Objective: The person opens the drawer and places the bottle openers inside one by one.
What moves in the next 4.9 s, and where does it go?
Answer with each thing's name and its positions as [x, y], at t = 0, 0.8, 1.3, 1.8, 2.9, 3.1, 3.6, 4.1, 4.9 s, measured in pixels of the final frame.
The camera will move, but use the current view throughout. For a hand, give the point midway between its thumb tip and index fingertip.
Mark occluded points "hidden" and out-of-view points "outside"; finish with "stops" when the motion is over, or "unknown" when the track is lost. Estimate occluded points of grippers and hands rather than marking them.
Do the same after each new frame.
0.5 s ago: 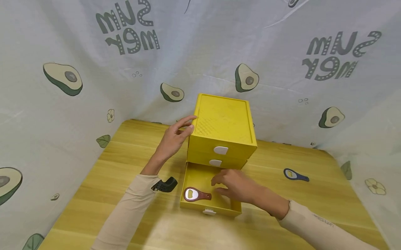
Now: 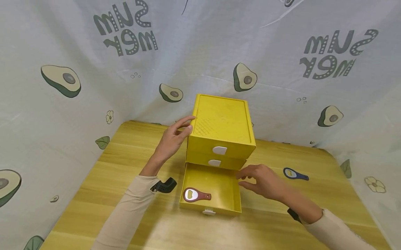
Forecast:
blue bottle opener: [294, 174] [291, 173] [291, 173] [290, 174] [262, 176] [256, 179] [233, 185] [214, 182] [216, 186]
right hand: [245, 183] [291, 171] [297, 175] [297, 179] [271, 182] [265, 185] [240, 190] [222, 187] [227, 189]

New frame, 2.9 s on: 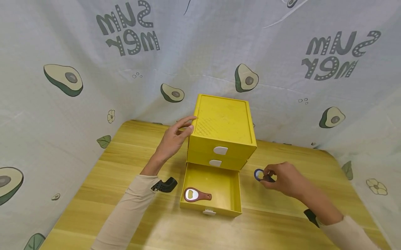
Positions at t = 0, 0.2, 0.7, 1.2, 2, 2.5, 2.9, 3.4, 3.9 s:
blue bottle opener: [263, 176] [257, 179] [233, 186] [214, 182] [216, 187] [220, 187] [220, 187] [220, 187] [220, 182]
right hand: [272, 183] [266, 185] [241, 191] [223, 187] [228, 190] [228, 216] [223, 218] [221, 216] [220, 208]

